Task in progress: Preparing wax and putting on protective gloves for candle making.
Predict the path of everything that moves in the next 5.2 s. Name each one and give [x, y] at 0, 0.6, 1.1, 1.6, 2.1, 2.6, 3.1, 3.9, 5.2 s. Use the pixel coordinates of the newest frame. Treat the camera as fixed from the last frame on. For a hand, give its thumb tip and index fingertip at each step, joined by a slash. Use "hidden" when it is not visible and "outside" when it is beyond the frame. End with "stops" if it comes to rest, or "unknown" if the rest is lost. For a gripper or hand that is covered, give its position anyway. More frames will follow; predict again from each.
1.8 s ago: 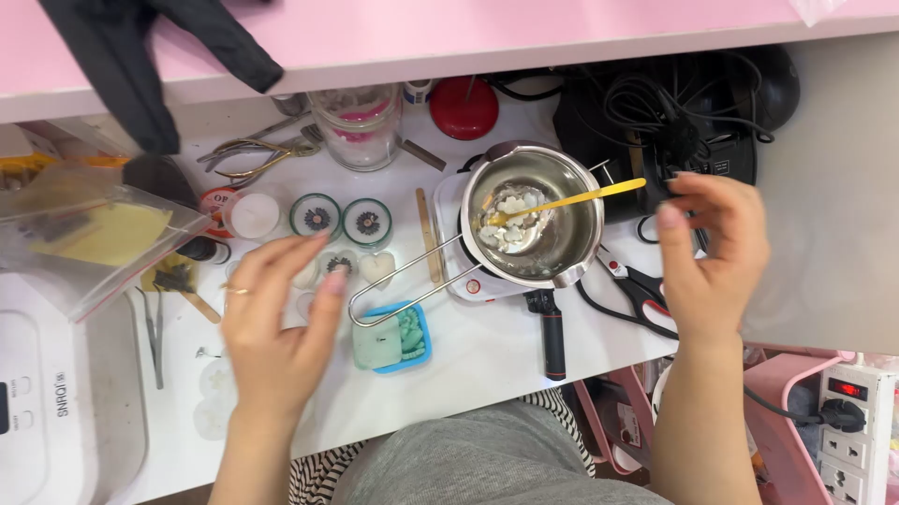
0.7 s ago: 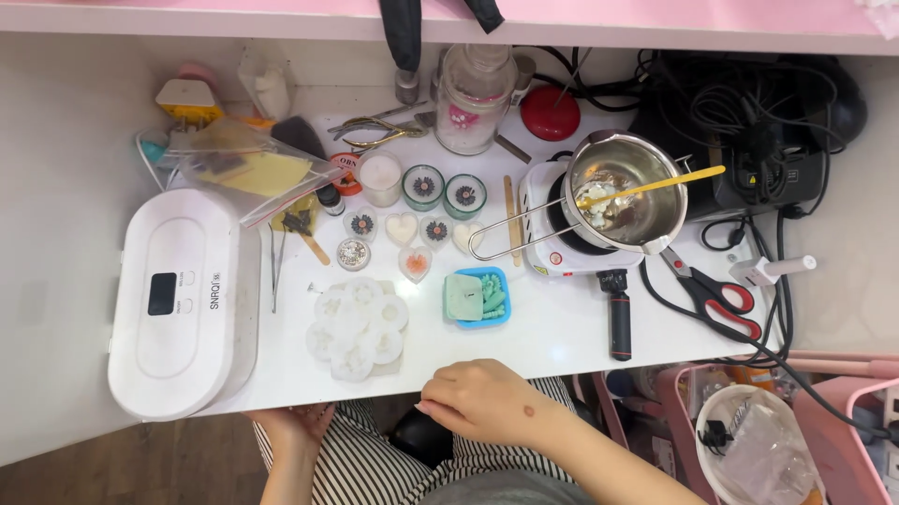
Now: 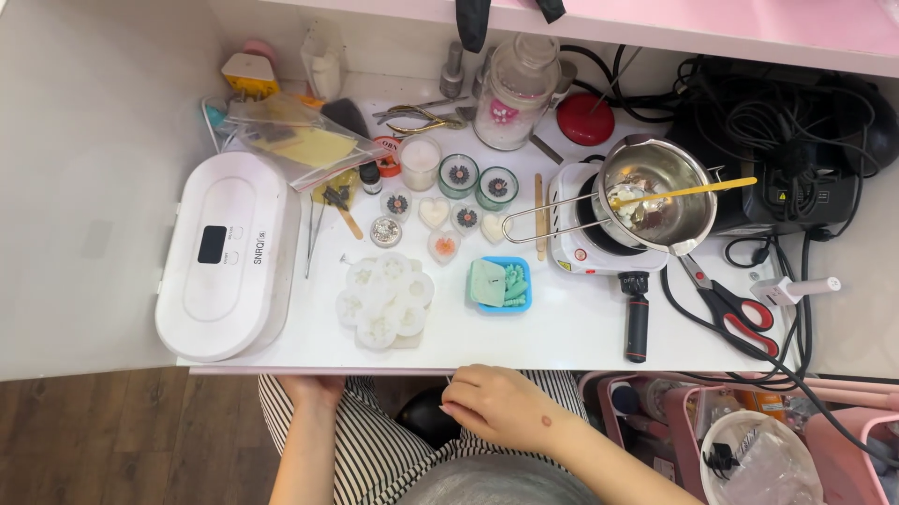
pink drawer: [320, 370] [339, 421] [346, 432] stops
white latex glove: hidden [333, 413] [358, 425] [446, 364] [437, 376] [450, 339] [437, 334] [410, 297] [435, 316]
left hand: [279, 342]/[307, 323] [199, 488]/[172, 471] [315, 432]/[308, 418] [400, 375]/[407, 311] [423, 354]/[390, 367] [413, 321]/[407, 318] [446, 373]/[423, 338] [396, 298]/[377, 309] [420, 302]/[399, 290]
right hand: [447, 414]/[451, 408] [430, 471]/[418, 450] [410, 417]/[423, 409] [450, 331]/[448, 329] [475, 328]/[475, 333] [477, 266]/[468, 291] [450, 291]/[459, 265] [420, 289]/[442, 281] [420, 383]/[405, 250]

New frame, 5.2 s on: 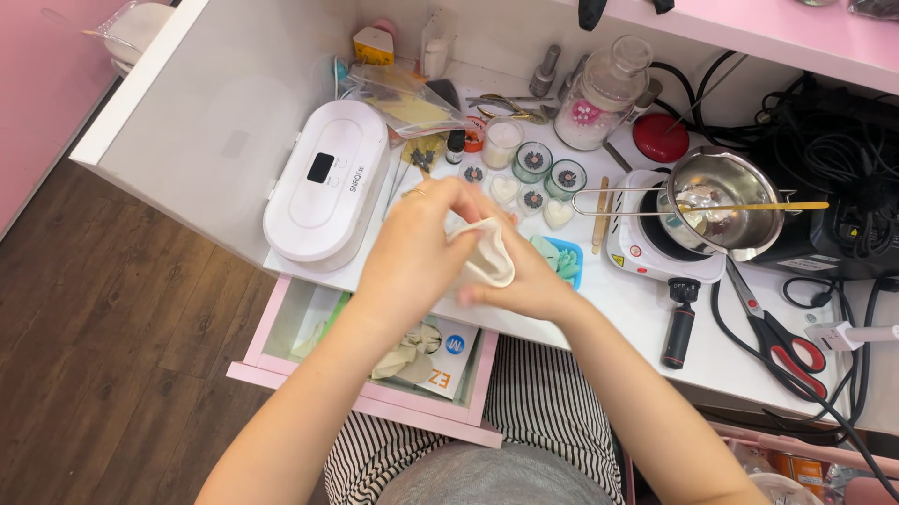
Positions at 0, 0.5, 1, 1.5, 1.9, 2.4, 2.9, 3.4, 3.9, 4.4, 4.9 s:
white latex glove: [486, 252] [498, 277] [491, 230] [505, 267] [510, 260] [495, 231] [489, 289] [468, 295] [490, 213] [484, 213] [498, 207]
left hand: [478, 232]/[462, 215] [473, 222]/[450, 222] [505, 302]/[486, 230] [494, 265]/[498, 234] [514, 264]/[511, 245] [488, 267]/[493, 250] [507, 301]/[511, 282] [505, 282]/[514, 285] [493, 241]/[471, 155] [497, 180]/[479, 173] [505, 140]/[493, 130]
right hand: [458, 316]/[469, 192] [506, 186]/[483, 226] [517, 198]/[464, 201] [531, 243]/[478, 218] [561, 250]/[474, 249] [475, 289]/[471, 165] [480, 198]/[482, 252] [493, 183]/[498, 240] [536, 115]/[467, 160] [503, 151]/[502, 165] [548, 175]/[514, 168]

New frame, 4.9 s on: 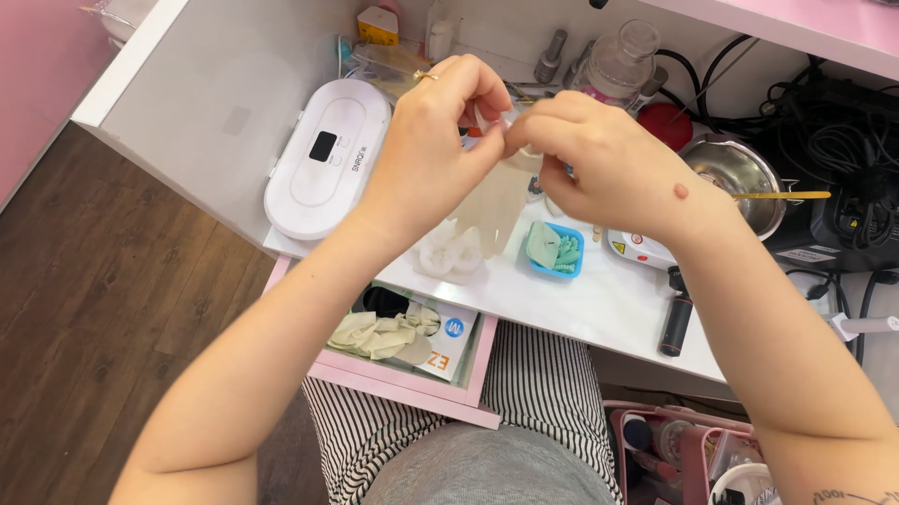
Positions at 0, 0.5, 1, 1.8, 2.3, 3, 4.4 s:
white latex glove: [499, 189] [485, 175] [459, 220] [426, 258] [425, 260] [448, 256] [449, 247]
left hand: [507, 122]/[496, 112] [464, 146]/[461, 143] [452, 210]/[445, 211] [394, 250]/[378, 262] [402, 250]/[394, 262] [443, 261]/[422, 270] [529, 323]/[525, 327]
right hand: [550, 159]/[516, 150] [515, 255]/[499, 241] [450, 322]/[472, 303] [414, 225]/[408, 230] [416, 297]/[420, 282] [450, 256]/[451, 275] [439, 228]/[425, 195]

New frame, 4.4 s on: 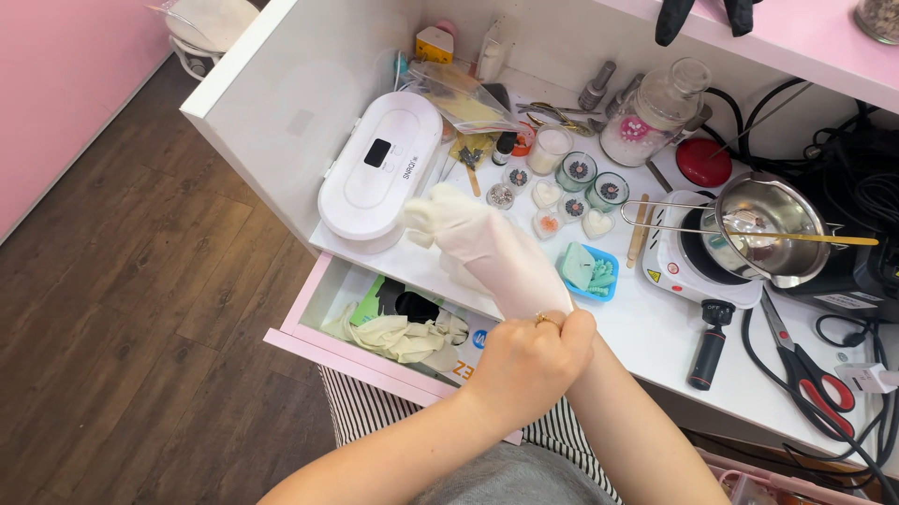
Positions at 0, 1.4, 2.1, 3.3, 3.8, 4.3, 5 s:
white latex glove: [494, 255] [523, 304] [523, 292] [534, 275] [524, 272] [531, 272] [522, 235]
left hand: [566, 337]/[563, 341] [475, 296]/[489, 281] [458, 300]/[470, 284] [514, 341]/[495, 335] [532, 339]/[507, 336] [457, 235]/[457, 235] [545, 310]/[537, 291]
right hand: [488, 237]/[475, 204] [471, 302]/[438, 246] [478, 289]/[450, 251] [488, 294]/[488, 232] [490, 263]/[478, 221] [485, 270]/[473, 244] [555, 199]/[516, 173]

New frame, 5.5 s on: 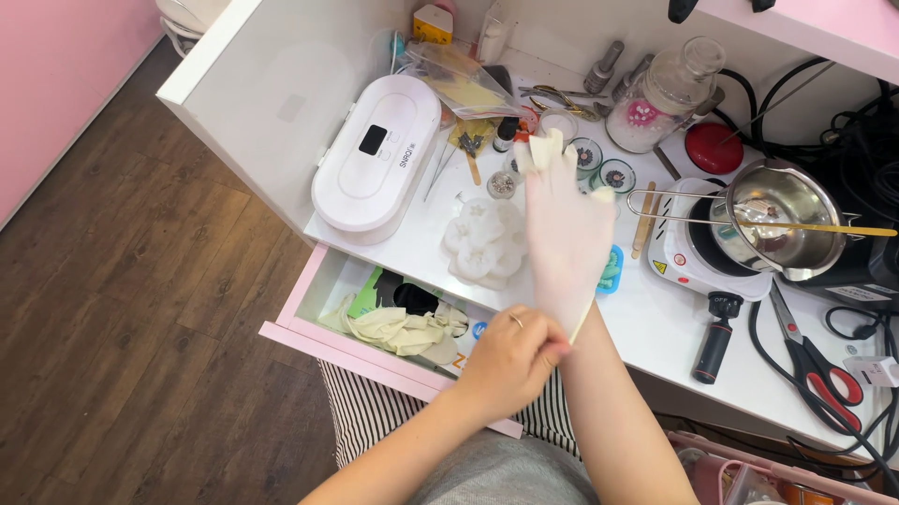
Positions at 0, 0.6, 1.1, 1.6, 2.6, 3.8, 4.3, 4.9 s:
white latex glove: [565, 236] [554, 276] [553, 282] [546, 264] [544, 253] [564, 275] stops
left hand: [563, 345]/[551, 338] [517, 251]/[531, 229] [511, 246]/[515, 229] [556, 291]/[515, 293] [516, 260]/[506, 254] [517, 220]/[513, 208] [489, 208]/[485, 196] [489, 213]/[482, 213]
right hand: [608, 185]/[571, 140] [555, 213]/[513, 189] [533, 229]/[515, 207] [531, 208]/[500, 193] [509, 220]/[506, 175] [618, 212]/[515, 198] [599, 217]/[498, 203] [602, 218]/[515, 206]

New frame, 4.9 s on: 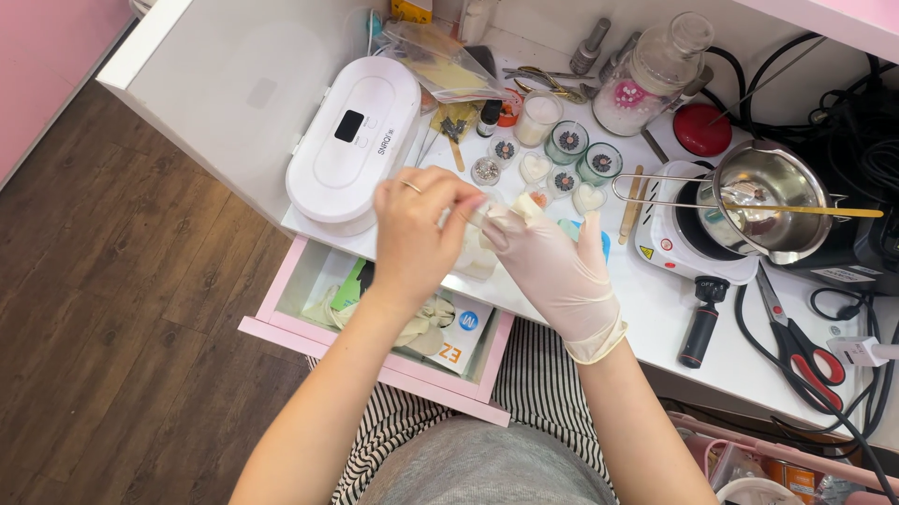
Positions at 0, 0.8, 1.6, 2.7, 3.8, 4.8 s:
left hand: [479, 204]/[472, 203] [462, 193]/[446, 198] [455, 187]/[455, 201] [457, 198]/[454, 196] [475, 196]/[472, 192] [494, 202]/[486, 190]
right hand: [597, 206]/[507, 195] [588, 196]/[510, 191] [489, 242]/[483, 189] [496, 253]/[474, 202] [609, 199]/[502, 182] [614, 202]/[520, 185]

